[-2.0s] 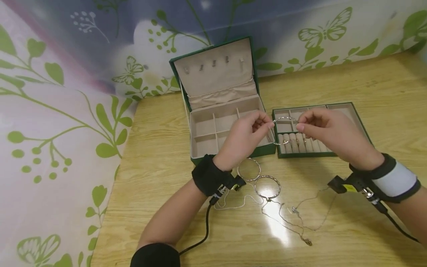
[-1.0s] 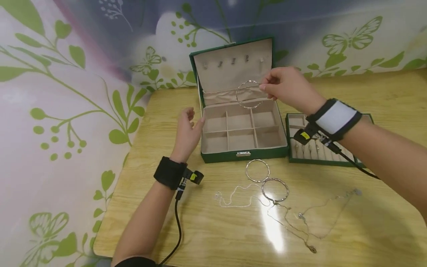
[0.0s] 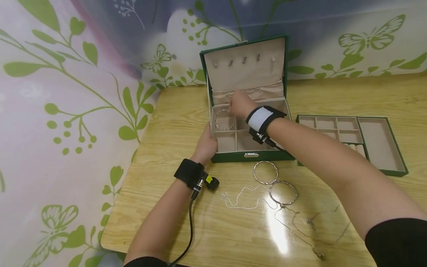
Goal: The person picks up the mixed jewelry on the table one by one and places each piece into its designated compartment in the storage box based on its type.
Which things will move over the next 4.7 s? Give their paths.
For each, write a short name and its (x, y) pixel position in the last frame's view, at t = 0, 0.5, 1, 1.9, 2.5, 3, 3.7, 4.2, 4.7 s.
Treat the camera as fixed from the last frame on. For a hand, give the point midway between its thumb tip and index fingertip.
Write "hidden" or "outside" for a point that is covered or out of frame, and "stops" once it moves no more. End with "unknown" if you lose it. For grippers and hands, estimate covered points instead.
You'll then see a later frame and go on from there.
thick patterned silver bangle: (284, 193) (284, 193) (284, 193) (284, 193) (283, 193) (284, 193) (285, 171) (286, 144) (287, 133)
left hand: (214, 128) (214, 129) (213, 130) (243, 143) (267, 184) (267, 184) (268, 164) (270, 141) (269, 131)
right hand: (233, 113) (229, 116) (231, 124) (278, 149) (291, 188) (291, 189) (295, 169) (297, 142) (299, 134)

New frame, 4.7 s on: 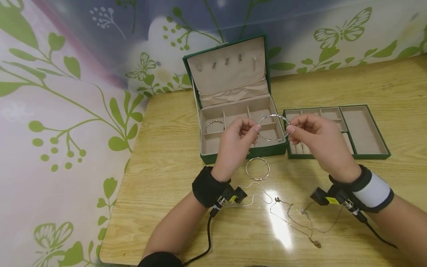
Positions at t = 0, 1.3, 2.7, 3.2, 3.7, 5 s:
thick patterned silver bangle: (273, 128) (241, 102) (236, 123) stops
left hand: (256, 128) (203, 130) (204, 133) (204, 133) (202, 127) (247, 169)
right hand: (285, 128) (244, 97) (238, 116) (240, 117) (235, 115) (266, 168)

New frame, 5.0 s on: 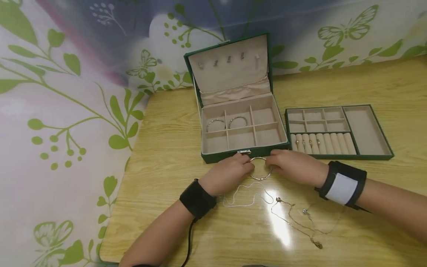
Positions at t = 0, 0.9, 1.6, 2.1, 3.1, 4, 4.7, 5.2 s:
thin silver bangle: (260, 168) (261, 170) (263, 169) (265, 155) (269, 122) (270, 100) (265, 107) (265, 115)
left hand: (248, 169) (251, 172) (254, 170) (252, 155) (253, 125) (221, 115) (208, 128) (206, 131)
right hand: (267, 168) (266, 171) (270, 174) (276, 155) (280, 122) (278, 96) (263, 100) (261, 108)

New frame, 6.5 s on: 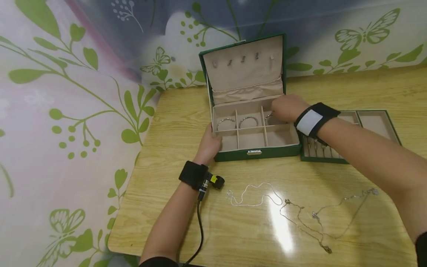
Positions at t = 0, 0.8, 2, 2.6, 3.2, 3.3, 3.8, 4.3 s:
bright silver chain necklace: (255, 195) (255, 195) (260, 196) (267, 184) (266, 153) (265, 146) (263, 133) (252, 115)
left hand: (218, 128) (248, 159) (248, 183) (252, 172) (248, 148) (248, 144) (242, 129) (237, 123)
right hand: (274, 115) (283, 137) (280, 190) (284, 177) (277, 148) (278, 145) (279, 132) (263, 100)

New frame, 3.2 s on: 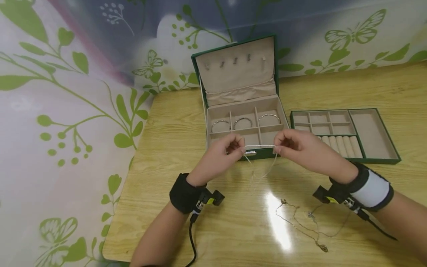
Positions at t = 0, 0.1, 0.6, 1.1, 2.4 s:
bright silver chain necklace: (260, 154) (260, 147) (257, 134) (245, 117) (214, 91)
left hand: (243, 149) (242, 145) (235, 130) (230, 125) (209, 129)
right hand: (271, 149) (272, 145) (272, 132) (256, 101) (208, 64)

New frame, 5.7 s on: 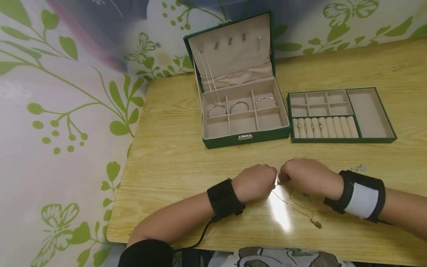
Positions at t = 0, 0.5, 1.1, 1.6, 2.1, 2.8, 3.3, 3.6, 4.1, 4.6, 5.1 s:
gold pendant necklace: (295, 204) (294, 203) (282, 178) (272, 136) (267, 132) (265, 123) (260, 106) (248, 87) (234, 71) (223, 70) (221, 71)
left hand: (269, 183) (265, 179) (261, 154) (255, 131) (252, 120) (250, 114) (243, 101) (216, 99) (205, 110) (206, 114) (206, 116)
right hand: (282, 181) (285, 173) (283, 153) (280, 127) (276, 118) (269, 101) (252, 81) (239, 59) (224, 43) (215, 43) (214, 42)

